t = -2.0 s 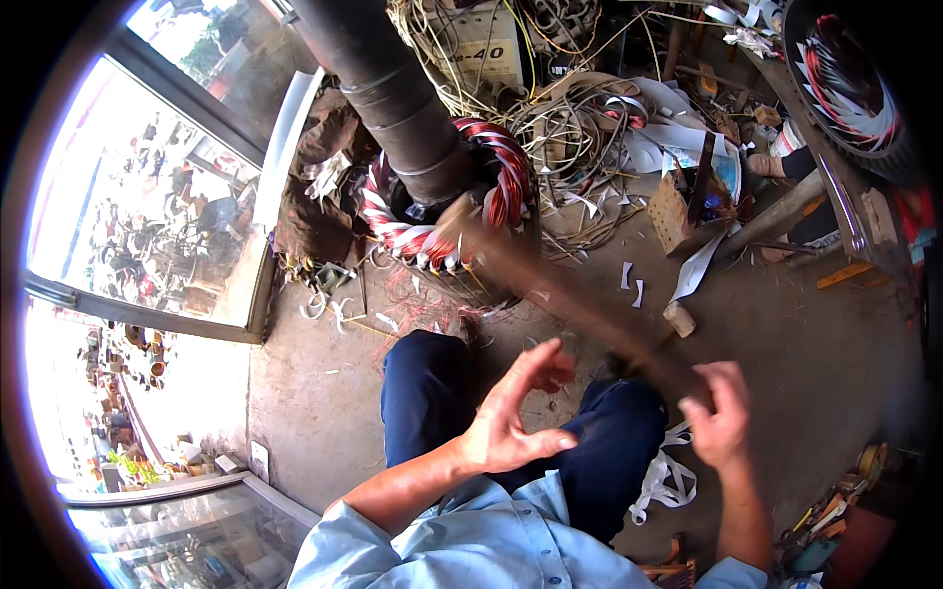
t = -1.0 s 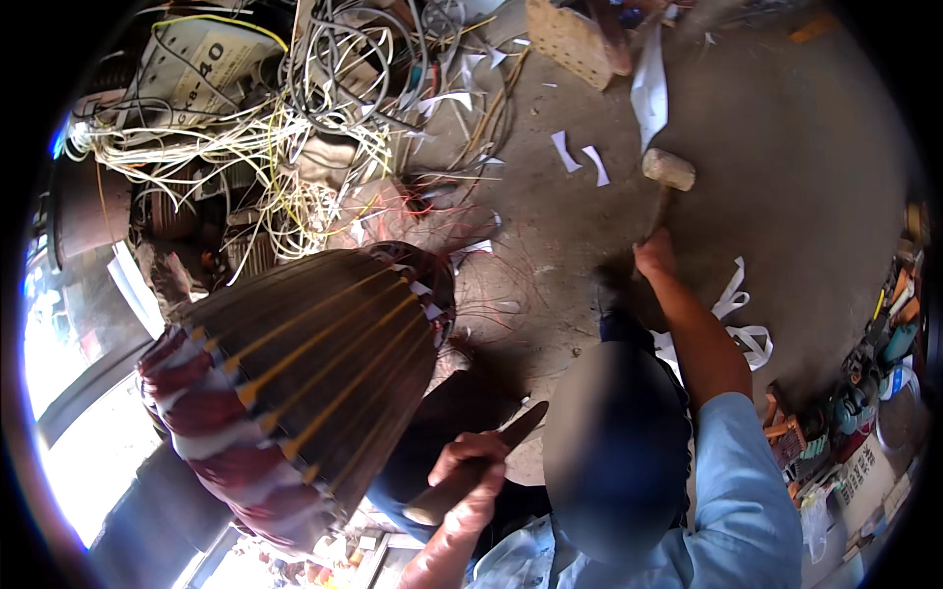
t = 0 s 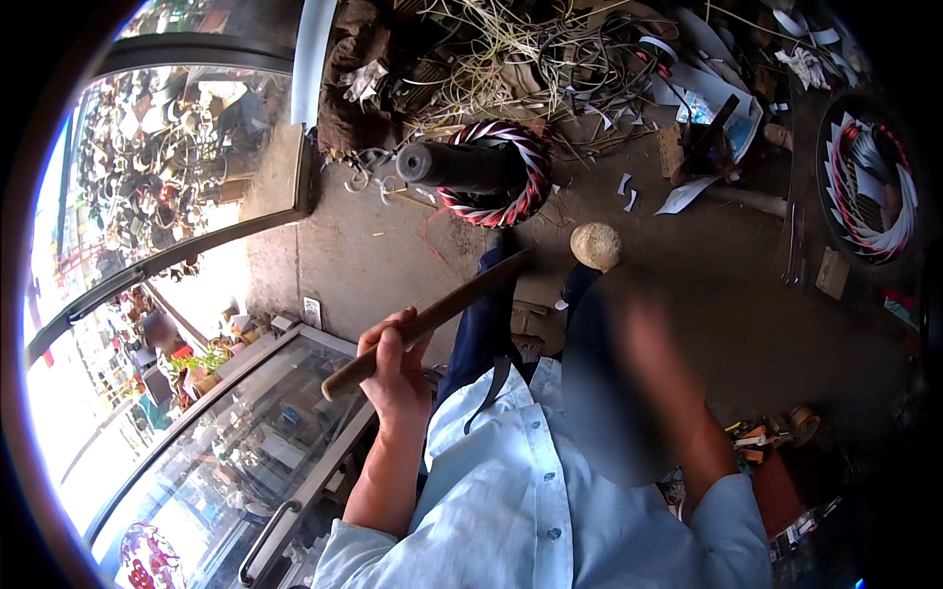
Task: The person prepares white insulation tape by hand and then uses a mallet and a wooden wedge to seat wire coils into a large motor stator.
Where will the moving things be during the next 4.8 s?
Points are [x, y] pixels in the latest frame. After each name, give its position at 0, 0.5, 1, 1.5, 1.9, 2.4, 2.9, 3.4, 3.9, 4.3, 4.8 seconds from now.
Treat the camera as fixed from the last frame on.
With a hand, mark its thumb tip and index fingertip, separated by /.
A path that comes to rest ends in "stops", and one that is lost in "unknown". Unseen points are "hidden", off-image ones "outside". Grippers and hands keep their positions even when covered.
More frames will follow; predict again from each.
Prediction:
long wooden wedge: [427, 321] [363, 304] [437, 270] [475, 261] [455, 279] [434, 267] [441, 250] [417, 274] [425, 260] [457, 253] [470, 245]
wooden mallet: [600, 256] [594, 273] [578, 251] [552, 218] [573, 215] [563, 244] [558, 253] [552, 256] [575, 245] [556, 203] [582, 221]
left hand: [385, 335]/[394, 328] [330, 321]/[343, 315] [464, 288]/[451, 274] [506, 284]/[495, 279] [493, 300]/[480, 300] [469, 299]/[450, 288] [474, 275]/[455, 261] [440, 310]/[430, 303] [467, 268]/[445, 256] [494, 273]/[476, 266] [507, 280]/[490, 267]
right hand: [622, 325]/[628, 310] [603, 332]/[610, 335] [580, 316]/[589, 319] [565, 274]/[580, 283] [587, 277]/[601, 284] [582, 307]/[598, 309] [574, 317]/[587, 318] [567, 319]/[584, 322] [584, 308]/[598, 312] [571, 267]/[587, 271] [584, 276]/[598, 264]

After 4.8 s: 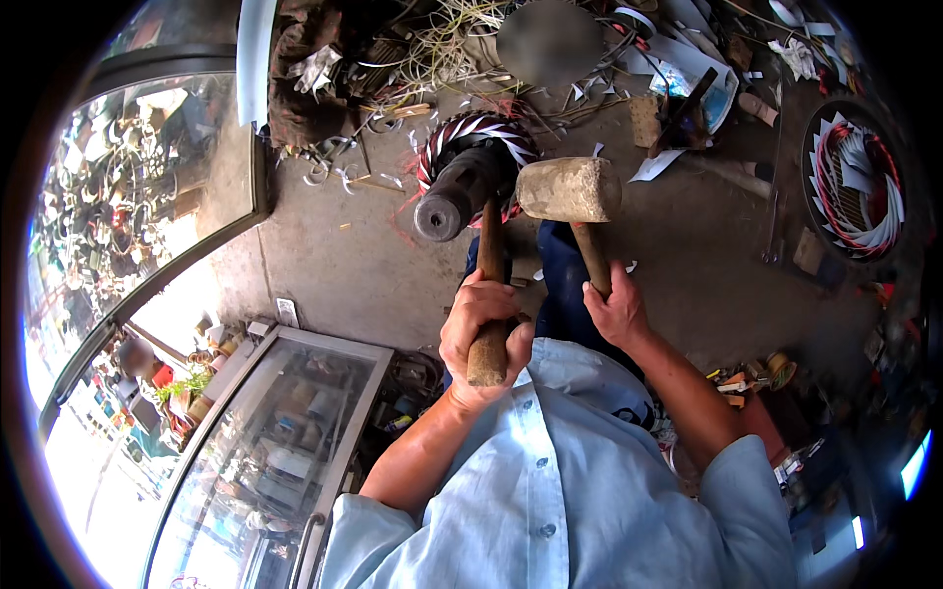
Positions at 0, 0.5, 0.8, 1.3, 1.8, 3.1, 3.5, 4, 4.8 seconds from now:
long wooden wedge: [491, 287] [487, 309] [486, 313] [461, 292] [470, 305] [470, 309] [477, 317] [492, 282] [450, 273]
wooden mallet: [582, 228] [554, 220] [536, 231] [577, 225] [612, 165] [562, 183] [555, 176] [553, 168] [547, 174]
left hand: [533, 322]/[513, 308] [536, 354]/[516, 337] [539, 363]/[521, 350] [505, 318]/[491, 314] [512, 334]/[497, 326] [510, 380]/[482, 350] [492, 375]/[464, 331] [404, 296]/[431, 286] [383, 258]/[406, 255]
right hand: [585, 280]/[597, 266] [609, 272]/[606, 237] [600, 289]/[591, 238] [614, 304]/[618, 259] [591, 155]/[595, 160] [547, 168]/[554, 171] [538, 161]/[551, 165] [525, 162]/[538, 162] [530, 164]/[541, 166]

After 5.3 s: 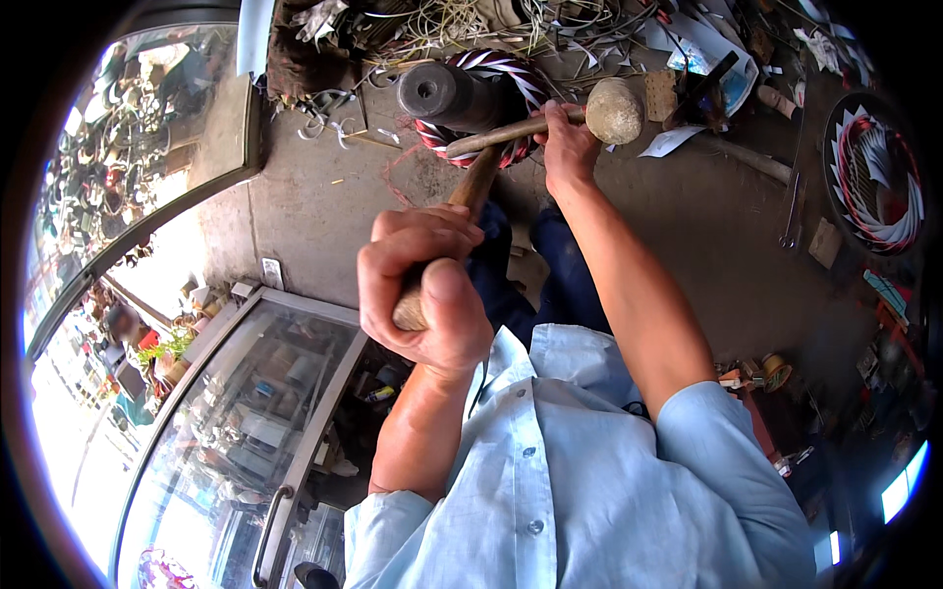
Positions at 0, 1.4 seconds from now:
long wooden wedge: [457, 215] [526, 234]
wooden mallet: [566, 118] [691, 118]
left hand: [435, 266]/[451, 240] [577, 310]/[559, 302]
right hand: [550, 103]/[559, 106] [661, 105]/[661, 103]

